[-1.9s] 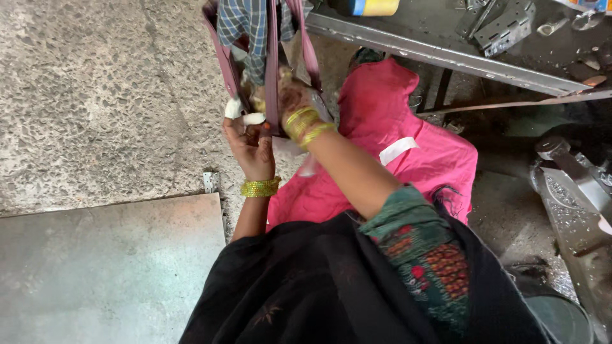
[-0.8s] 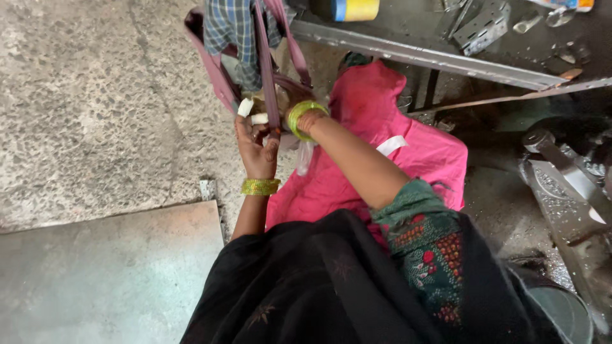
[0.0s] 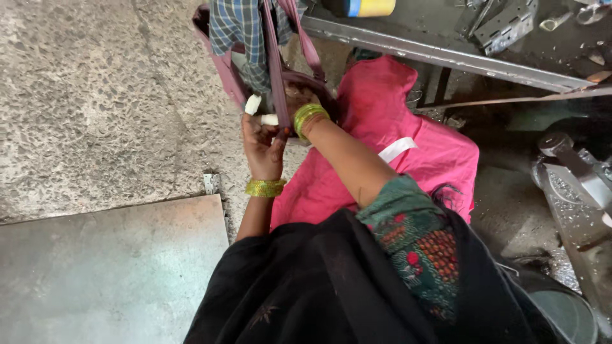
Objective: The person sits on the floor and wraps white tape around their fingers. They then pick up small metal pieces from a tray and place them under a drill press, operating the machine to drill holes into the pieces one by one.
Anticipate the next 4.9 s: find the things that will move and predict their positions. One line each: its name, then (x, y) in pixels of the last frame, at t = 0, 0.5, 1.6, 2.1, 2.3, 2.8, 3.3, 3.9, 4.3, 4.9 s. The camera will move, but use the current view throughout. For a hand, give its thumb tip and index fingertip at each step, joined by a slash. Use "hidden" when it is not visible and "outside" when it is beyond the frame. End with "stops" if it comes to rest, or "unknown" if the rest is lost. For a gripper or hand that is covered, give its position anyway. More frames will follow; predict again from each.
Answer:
white tape strip: (397, 149) (397, 149) (395, 151) (415, 183) (392, 173) (388, 179) stops
clear plastic bag: (308, 126) (306, 109) (297, 96) stops
dark finger cap: hidden hidden hidden hidden hidden hidden (498, 64) (453, 141) (442, 135) (437, 174)
left hand: (285, 132)/(253, 105) (279, 129)/(250, 100) (315, 133)/(307, 102) (390, 179)/(405, 131) (377, 166)/(386, 131) (373, 159)/(358, 118) (407, 140)/(405, 85) (448, 195)/(461, 138) (462, 218)/(454, 118) (455, 254)/(465, 155)
right hand: (271, 108)/(269, 87) (291, 79)/(292, 68) (406, 145)/(414, 142) (404, 176)/(408, 172) (440, 131)/(441, 127) outside (500, 70)/(513, 52) (468, 144)/(465, 137) (463, 141)/(453, 144) (412, 168)/(424, 161)

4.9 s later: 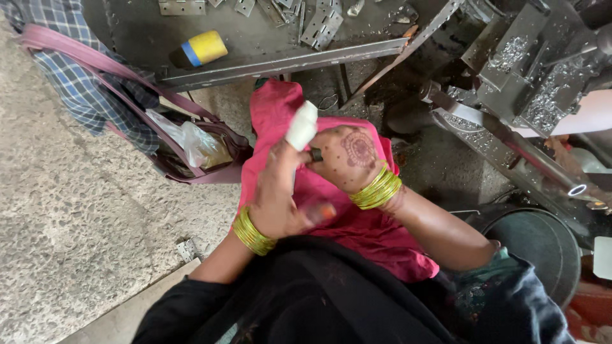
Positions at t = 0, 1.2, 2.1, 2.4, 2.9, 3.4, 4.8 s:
white tape strip: (289, 177) (289, 177) (289, 177) (289, 177) (289, 177) (311, 148) (419, 160)
dark finger cap: (315, 155) outside hidden hidden hidden hidden hidden
dark finger cap: hidden hidden hidden (262, 155) (275, 129) hidden (407, 180)
left hand: (333, 212)/(309, 131) (235, 140)/(213, 91) (327, 227)/(325, 156) (231, 182)/(229, 123) (276, 155)/(258, 115) (316, 183)/(283, 132) (307, 228)/(353, 67)
right hand: (310, 159)/(316, 150) outside (298, 181)/(297, 158) (295, 156)/(299, 144) (336, 155)/(332, 146) (325, 153)/(322, 146) (407, 165)/(409, 141)

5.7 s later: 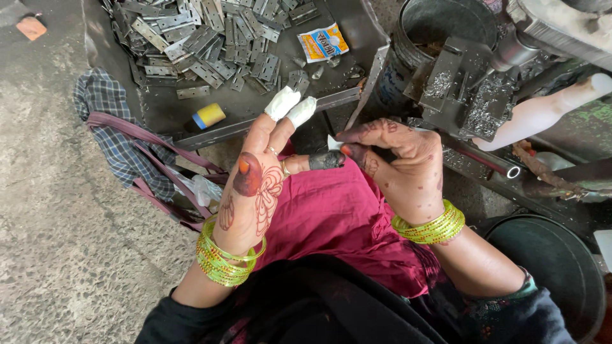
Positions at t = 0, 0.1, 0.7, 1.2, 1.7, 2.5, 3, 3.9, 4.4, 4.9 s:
white tape strip: (334, 143) (333, 145) (338, 141) (332, 147) (330, 141) (317, 139) (329, 153) (342, 154) (377, 153) (404, 151)
dark finger cap: (326, 161) (326, 161) (315, 153) (314, 146) (309, 138) (295, 136) (314, 159) (326, 163) hidden hidden
left hand: (241, 170)/(285, 94) (239, 167)/(287, 92) (221, 150)/(272, 73) (309, 162)/(277, 83) (311, 151)/(270, 74) (306, 152)/(247, 109) (316, 177)/(286, 138) (320, 173)/(273, 112) (352, 185)/(367, 167) (400, 153)/(358, 91)
right hand: (350, 152)/(347, 137) (347, 153)/(346, 140) (330, 155)/(335, 146) (337, 152)/(336, 147) (339, 148)/(338, 132) (337, 160)/(337, 141) (330, 155)/(338, 140) (364, 146)/(343, 132) (377, 145)/(358, 139) (394, 153)/(396, 158)

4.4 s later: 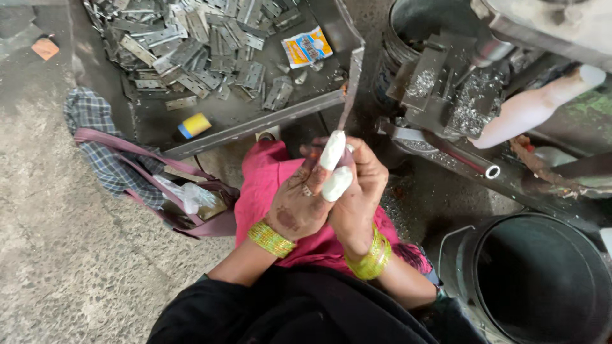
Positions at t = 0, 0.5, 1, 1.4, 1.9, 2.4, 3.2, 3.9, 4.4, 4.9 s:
white tape strip: (339, 158) (369, 155) (291, 141) (249, 134) (279, 116) hidden hidden hidden hidden hidden
left hand: (331, 189)/(339, 171) (361, 157)/(324, 96) (377, 242)/(376, 172) (248, 154)/(228, 126) (288, 139)/(273, 107) (320, 199)/(308, 152) (306, 230)/(328, 192) (267, 256)/(260, 224) (264, 110)/(256, 97) (264, 112)/(255, 103)
right hand: (342, 150)/(326, 144) (369, 155)/(374, 160) (342, 195)/(344, 192) (321, 71)/(318, 66) (317, 138)/(314, 114) (317, 199)/(317, 189) (302, 234)/(307, 222) (412, 295)/(415, 293) (328, 226)/(326, 213) (526, 335)/(495, 304)

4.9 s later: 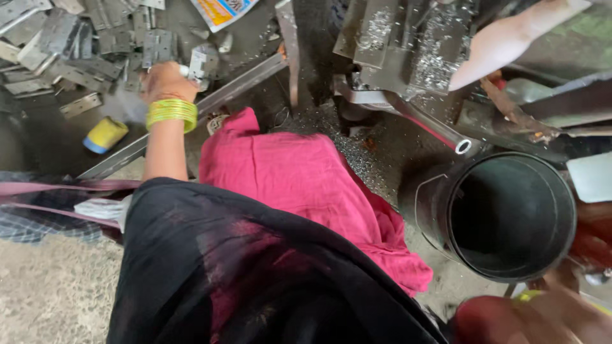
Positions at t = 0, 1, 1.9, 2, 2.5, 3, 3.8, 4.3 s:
metal hinge: (203, 65) (276, 72) (384, 32) (388, 17) outside outside outside outside
drill press lever handle: (428, 124) (428, 124) (407, 132) (403, 137) (387, 151) (385, 152) (390, 148) (382, 155)
left hand: (198, 85)/(184, 75) (252, 76)/(270, 55) (386, 74)/(385, 59) (388, 66)/(388, 47) (396, 55)/(396, 30) (379, 15)/outside (397, 15)/outside (397, 20)/outside
right hand: outside/(471, 319) outside (420, 158)/(427, 149) (411, 161)/(424, 149) (384, 168)/(398, 169) (385, 168)/(397, 171) (387, 166)/(401, 169) (378, 171)/(392, 169)

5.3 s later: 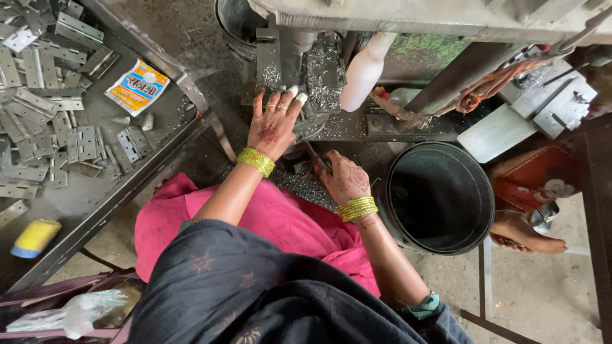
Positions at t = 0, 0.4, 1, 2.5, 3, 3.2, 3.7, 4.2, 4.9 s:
metal hinge: (296, 117) (289, 99) (279, 73) (273, 45) (270, 41) hidden hidden hidden hidden
metal hinge: (134, 143) (134, 143) (134, 143) (134, 143) (134, 143) (134, 143) (147, 140) (124, 152) (278, 92)
drill press lever handle: (318, 161) (317, 161) (319, 164) (322, 177) (322, 179) (323, 167) (320, 145) (320, 153) (317, 153)
left hand: (293, 126)/(302, 102) (295, 97)/(299, 83) (293, 106)/(290, 90) (289, 82)/(288, 66) (292, 88)/(288, 70) (269, 118)/(263, 103) (153, 146)/(134, 122) (124, 147)/(123, 138) (297, 112)/(297, 104)
right hand: (322, 170)/(329, 155) (322, 171)/(330, 155) (324, 174)/(329, 158) (321, 190)/(334, 189) (321, 194)/(332, 191) (330, 183)/(344, 178) (330, 128)/(336, 129) (329, 148)/(334, 144) (326, 156)/(334, 151)

